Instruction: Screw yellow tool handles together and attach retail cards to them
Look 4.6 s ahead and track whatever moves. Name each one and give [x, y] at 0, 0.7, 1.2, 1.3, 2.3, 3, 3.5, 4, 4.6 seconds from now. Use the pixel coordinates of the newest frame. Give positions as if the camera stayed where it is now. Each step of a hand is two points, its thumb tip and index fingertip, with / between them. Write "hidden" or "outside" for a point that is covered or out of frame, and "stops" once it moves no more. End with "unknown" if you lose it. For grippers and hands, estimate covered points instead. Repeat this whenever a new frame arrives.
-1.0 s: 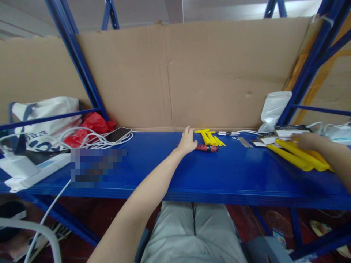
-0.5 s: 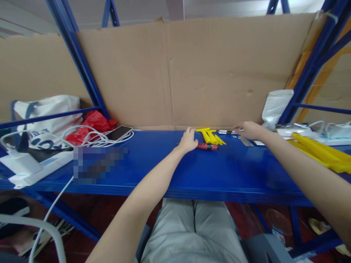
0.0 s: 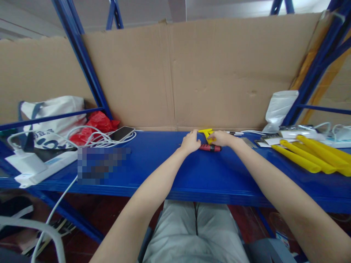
yellow T-shaped scraper handle: [207, 135] [202, 132] [191, 136] [192, 137] [202, 136] stops
gray metal scraper blade: [248, 142] [248, 142] [248, 142] [248, 142] [248, 142] [248, 142] [248, 143] [247, 141] [237, 131]
left hand: [198, 140]/[199, 132] [197, 132]/[199, 133] [196, 130]/[199, 132] [196, 132]/[198, 131] [202, 139]/[204, 139] stops
right hand: [213, 141]/[207, 140] [210, 131]/[205, 127] [194, 144]/[189, 143] [197, 138]/[194, 138] [212, 130]/[209, 129] [245, 140]/[247, 139] [248, 145]/[251, 144] [245, 143]/[248, 143] [234, 132]/[237, 135]

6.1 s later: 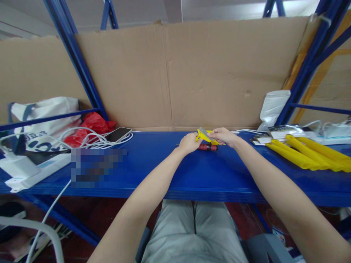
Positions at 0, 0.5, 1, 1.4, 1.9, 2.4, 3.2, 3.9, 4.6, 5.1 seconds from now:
gray metal scraper blade: [204, 134] [205, 132] [206, 133] [206, 133] [208, 134] [212, 136] [211, 136] [211, 136] [210, 137] hidden
yellow plastic clamp plate: hidden hidden hidden hidden hidden hidden [219, 141] [221, 134] [219, 131] [211, 137]
left hand: [201, 139]/[199, 139] [201, 139]/[200, 132] [200, 139]/[205, 133] [200, 139]/[205, 134] [202, 139]/[207, 134] [205, 141]/[211, 135] [203, 139]/[208, 133] [203, 139]/[208, 133] [202, 140]/[205, 131] [204, 142]/[205, 136]
right hand: [205, 134]/[213, 136] [206, 134]/[212, 137] [205, 135]/[211, 138] [206, 137]/[210, 139] [205, 134]/[212, 137] [209, 132]/[210, 134] [219, 141]/[223, 146] [227, 135]/[226, 136] [216, 126]/[217, 126] [208, 131]/[207, 132]

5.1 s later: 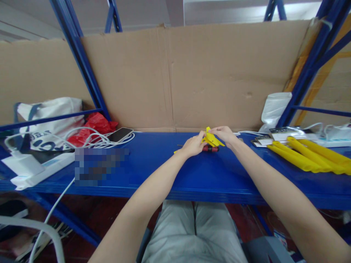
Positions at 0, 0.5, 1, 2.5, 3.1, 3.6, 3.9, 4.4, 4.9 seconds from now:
right hand: [209, 132]/[208, 133] [209, 133]/[209, 135] [208, 132]/[210, 135] [208, 135]/[209, 137] [225, 135]/[221, 135] unknown

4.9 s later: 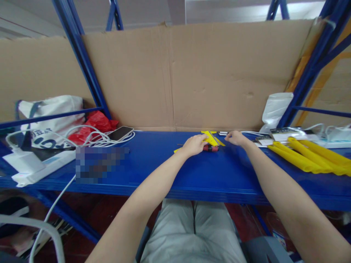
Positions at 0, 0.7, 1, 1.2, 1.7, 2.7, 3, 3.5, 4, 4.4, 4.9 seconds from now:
yellow T-shaped scraper handle: [200, 141] [199, 144] [199, 144] [199, 142] [198, 140] [188, 143] [190, 146] stops
yellow plastic clamp plate: [211, 139] [215, 142] [215, 142] [214, 139] [209, 136] [194, 124] [196, 129] stops
left hand: [206, 142]/[208, 139] [208, 144]/[211, 142] [208, 144]/[210, 141] [207, 142]/[211, 139] [204, 143]/[206, 131] [196, 134]/[196, 133] [198, 137]/[197, 136] [199, 139]/[199, 137] stops

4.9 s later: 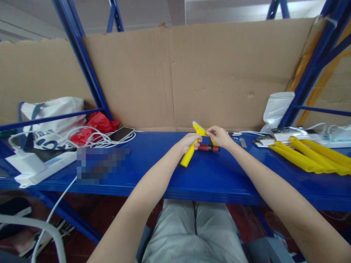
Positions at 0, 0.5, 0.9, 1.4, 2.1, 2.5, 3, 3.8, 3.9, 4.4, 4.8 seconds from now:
red and black screwdriver: [207, 148] [207, 148] [207, 148] [207, 148] [207, 148] [207, 148] [205, 148] [205, 144] [207, 142] [214, 130] [221, 123]
gray metal scraper blade: [197, 124] [199, 125] [200, 125] [200, 125] [199, 123] [189, 123] hidden hidden hidden hidden hidden
yellow plastic clamp plate: [200, 130] [200, 130] [201, 130] [201, 129] [200, 128] [191, 128] [190, 128] [189, 129] [189, 129] [190, 130] [190, 134]
left hand: [202, 139]/[202, 137] [202, 138]/[201, 136] [202, 138]/[201, 136] [203, 138]/[202, 136] [202, 135]/[200, 133] [196, 135]/[194, 132] [194, 135]/[193, 133] [193, 135]/[192, 133] [193, 135]/[192, 133] [193, 136]/[193, 134] [193, 139]/[193, 138]
right hand: [207, 133]/[206, 134] [207, 133]/[207, 134] [207, 133]/[209, 131] [207, 133]/[208, 129] [206, 131]/[208, 130] [210, 143]/[214, 145] [212, 151]/[214, 149] [213, 146]/[214, 145] [214, 142]/[215, 142] [220, 118]/[223, 122] [230, 111]/[233, 116]

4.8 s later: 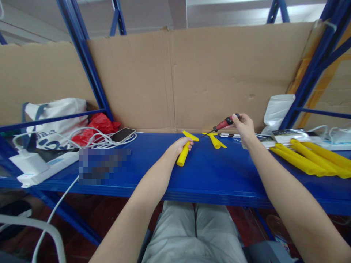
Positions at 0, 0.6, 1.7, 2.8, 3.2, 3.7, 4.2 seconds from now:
red and black screwdriver: [222, 125] [218, 125] [214, 129] [213, 128] [214, 129] [213, 127] [213, 125]
right hand: [231, 113]/[233, 118] [227, 115]/[229, 118] [222, 121]/[224, 120] [224, 117]/[226, 122] [225, 116]/[227, 120] [224, 117]/[229, 120] [226, 116]/[227, 116]

